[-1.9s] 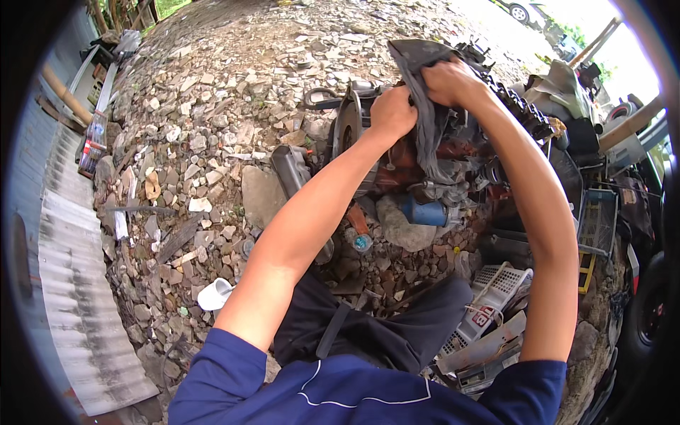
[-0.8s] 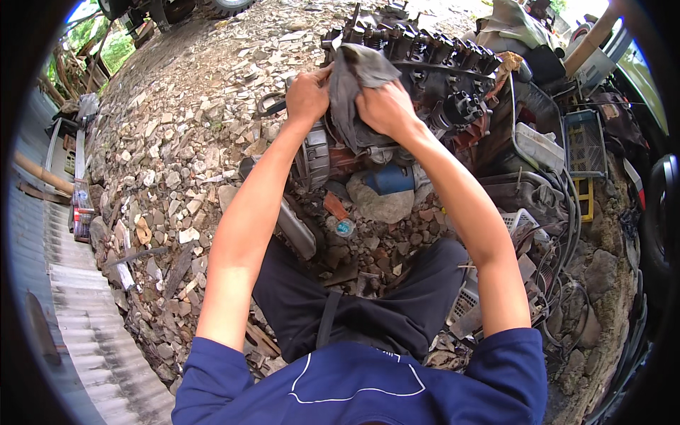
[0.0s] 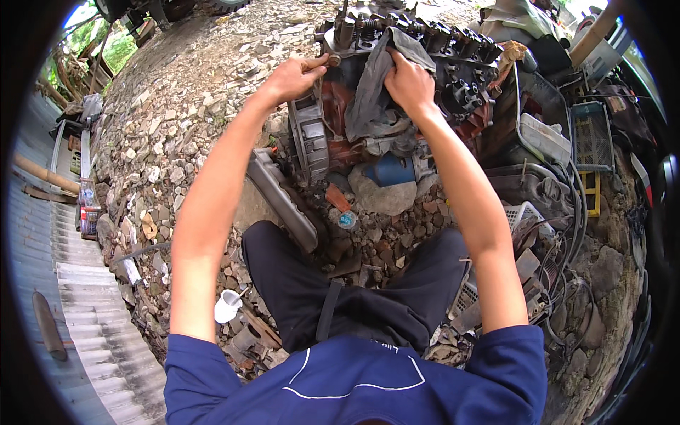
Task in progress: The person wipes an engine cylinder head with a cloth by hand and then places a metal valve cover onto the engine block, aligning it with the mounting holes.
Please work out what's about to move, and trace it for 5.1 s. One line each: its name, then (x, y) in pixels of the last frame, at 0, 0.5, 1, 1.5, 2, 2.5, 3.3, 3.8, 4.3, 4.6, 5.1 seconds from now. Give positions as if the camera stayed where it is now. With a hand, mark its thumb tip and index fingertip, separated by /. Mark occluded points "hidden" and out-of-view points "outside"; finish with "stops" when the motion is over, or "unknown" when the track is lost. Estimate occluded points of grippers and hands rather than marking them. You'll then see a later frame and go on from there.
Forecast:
gray cloth rag: (378, 85) (370, 93) (347, 119) (403, 72) (400, 74) (406, 79) (426, 55) (428, 60) (422, 55) (430, 42) (413, 48)
left hand: (326, 71)/(325, 61) (361, 54)/(333, 18) (361, 53)/(325, 18) (369, 54)/(326, 25) (362, 40)/(341, 29) (357, 51)/(338, 33) (367, 56)/(346, 38) (368, 55)/(348, 37) (369, 55)/(348, 35) stops
right hand: (394, 69)/(391, 50) (378, 83)/(381, 83) (364, 122)/(352, 113) (415, 63)/(423, 65) (412, 75)/(413, 75) (414, 83)/(419, 80) (408, 41)/(407, 36) (407, 43)/(416, 47) (402, 42)/(404, 46) (389, 34)/(391, 37) (412, 31)/(417, 35)

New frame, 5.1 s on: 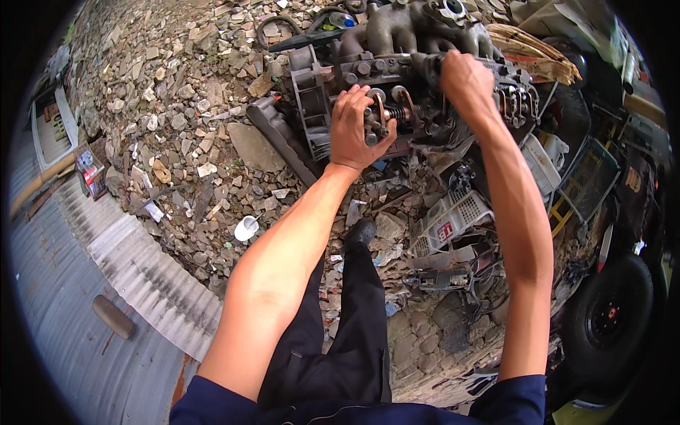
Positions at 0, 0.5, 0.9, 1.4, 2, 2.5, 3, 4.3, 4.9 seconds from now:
gray cloth rag: (441, 90) (452, 155) (337, 223) (373, 223) (396, 200) hidden hidden hidden hidden
left hand: (390, 121)/(373, 99) (386, 112)/(363, 89) (381, 114)/(351, 83) (369, 187)/(359, 181) (376, 138)/(355, 152) (374, 140)/(349, 155) (370, 143)/(346, 160) (466, 84)/(454, 85) (466, 89)/(459, 91)
right hand: (452, 66)/(455, 69) (458, 172)/(462, 160) (324, 273)/(324, 264) (373, 241)/(378, 230) (408, 192)/(408, 203) (488, 132)/(493, 135) (484, 128)/(490, 129) (494, 61)/(502, 63) (463, 63)/(475, 64)

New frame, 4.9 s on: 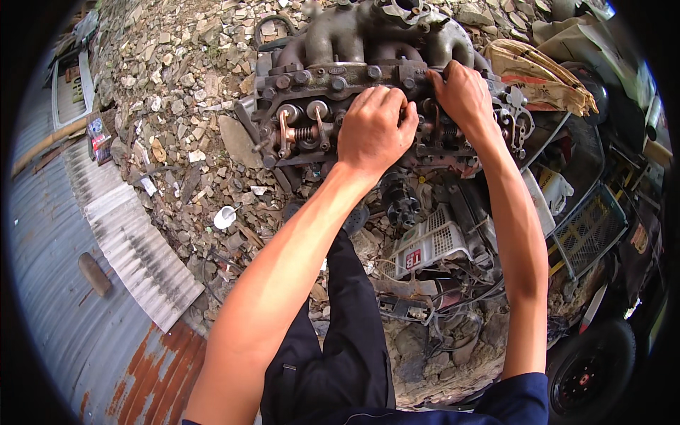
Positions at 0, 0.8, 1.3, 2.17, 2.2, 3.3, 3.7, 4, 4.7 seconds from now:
left hand: (413, 106)/(401, 107) (414, 109)/(404, 112) (411, 111)/(403, 109) (294, 102)/(287, 104) (271, 81)/(268, 84) (290, 65)/(285, 59) (292, 65)/(288, 59) (293, 63)/(290, 56) (297, 55)/(292, 51)
right hand: (433, 74)/(450, 77) (437, 82)/(450, 82) (396, 84)/(412, 84) (414, 79)/(432, 86) (415, 79)/(433, 86) (408, 91)/(423, 97) (373, 82)/(390, 86) (377, 83)/(390, 85) (377, 76)/(390, 79)

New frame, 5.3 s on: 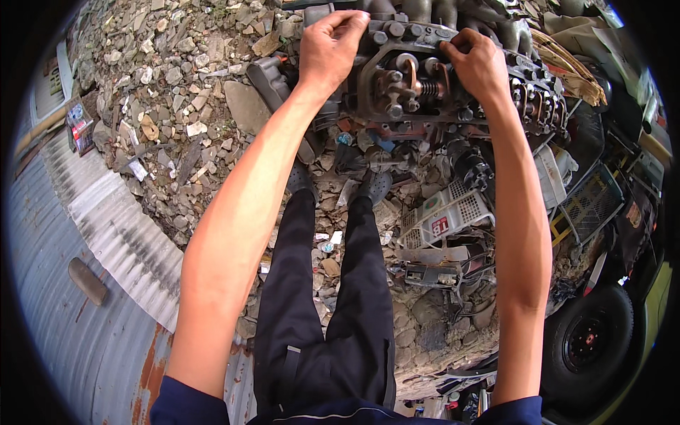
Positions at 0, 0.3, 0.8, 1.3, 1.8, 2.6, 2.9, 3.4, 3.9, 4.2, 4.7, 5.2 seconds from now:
silver metal valve cover with orange cap: (280, 101) (280, 101) (280, 101) (280, 101) (280, 101) (280, 101) (280, 101) (280, 101) (286, 111) (293, 120) (256, 156) (242, 219)
left hand: (363, 19)/(365, 16) (386, 38)/(378, 24) (380, 33)/(384, 22) (321, 106)/(322, 106) (228, 258)/(239, 281) (145, 158)/(147, 150) (119, 137)/(126, 150) (186, 108)/(182, 107) (267, 58)/(254, 65) (275, 78)/(273, 80) (229, 86)/(232, 109) (199, 126)/(194, 160)
right hand: (443, 43)/(456, 46) (445, 40)/(455, 40) (433, 50)/(445, 47) (440, 68)/(434, 66) (423, 80)/(429, 76) (324, 209)/(315, 212) (238, 192)/(235, 196) (222, 162)/(221, 162) (307, 149)/(297, 146) (309, 148)/(314, 150) (264, 207)/(268, 197) (225, 282)/(236, 265)

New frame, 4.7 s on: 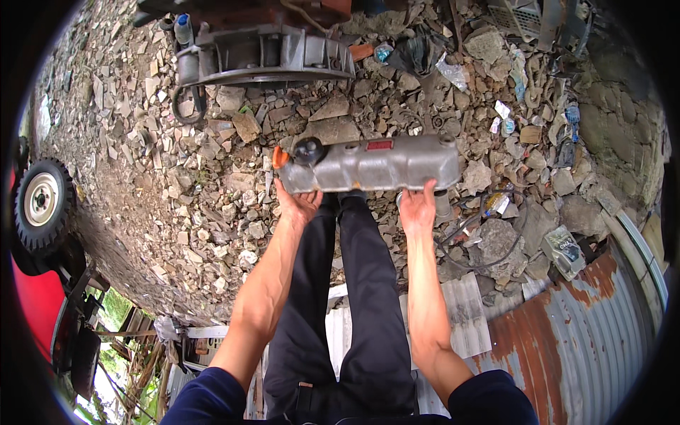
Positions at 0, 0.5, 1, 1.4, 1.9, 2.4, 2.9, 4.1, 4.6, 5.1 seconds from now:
silver metal valve cover with orange cap: (368, 166) (464, 319) hidden hidden hidden hidden hidden hidden hidden hidden
left hand: (275, 177)/(306, 178) (292, 229)/(338, 244) (234, 306)/(257, 248) (170, 351)/(215, 275) outside/(108, 377) unknown
right hand: (433, 180)/(424, 169) (495, 324)/(487, 284) unknown

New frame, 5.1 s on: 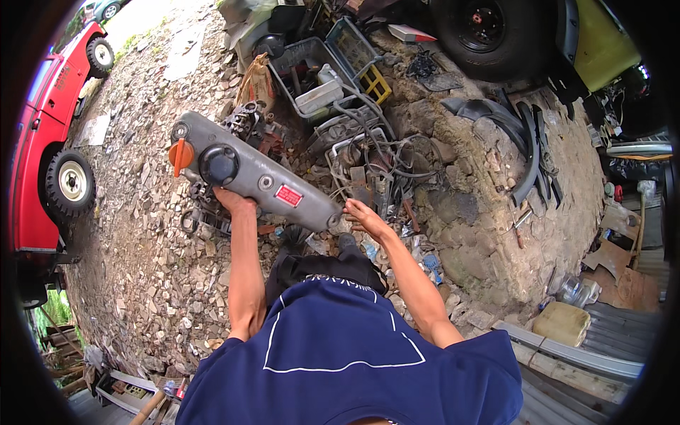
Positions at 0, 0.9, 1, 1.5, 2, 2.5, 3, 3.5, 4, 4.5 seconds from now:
silver metal valve cover with orange cap: (258, 175) (371, 179) (365, 180) (354, 192) (376, 181) (407, 213) (347, 220) (252, 225) (229, 201) (246, 163)
left hand: (212, 174)/(224, 157) (358, 140)/(360, 159) (355, 141)/(359, 159) (285, 192)/(292, 201) (290, 207)/(303, 205) (332, 223)/(333, 223) (295, 252)/(273, 240) (213, 264)/(178, 249) (179, 251)/(169, 249) (213, 202)/(204, 216)
right hand: (349, 202)/(347, 201) (406, 157)/(386, 148) (406, 160)/(386, 148) (413, 175)/(394, 158) (443, 173)/(420, 151) (461, 224)/(444, 198) (393, 199)/(376, 191) (321, 175)/(307, 171) (300, 130)/(288, 149) (284, 105)/(280, 115)

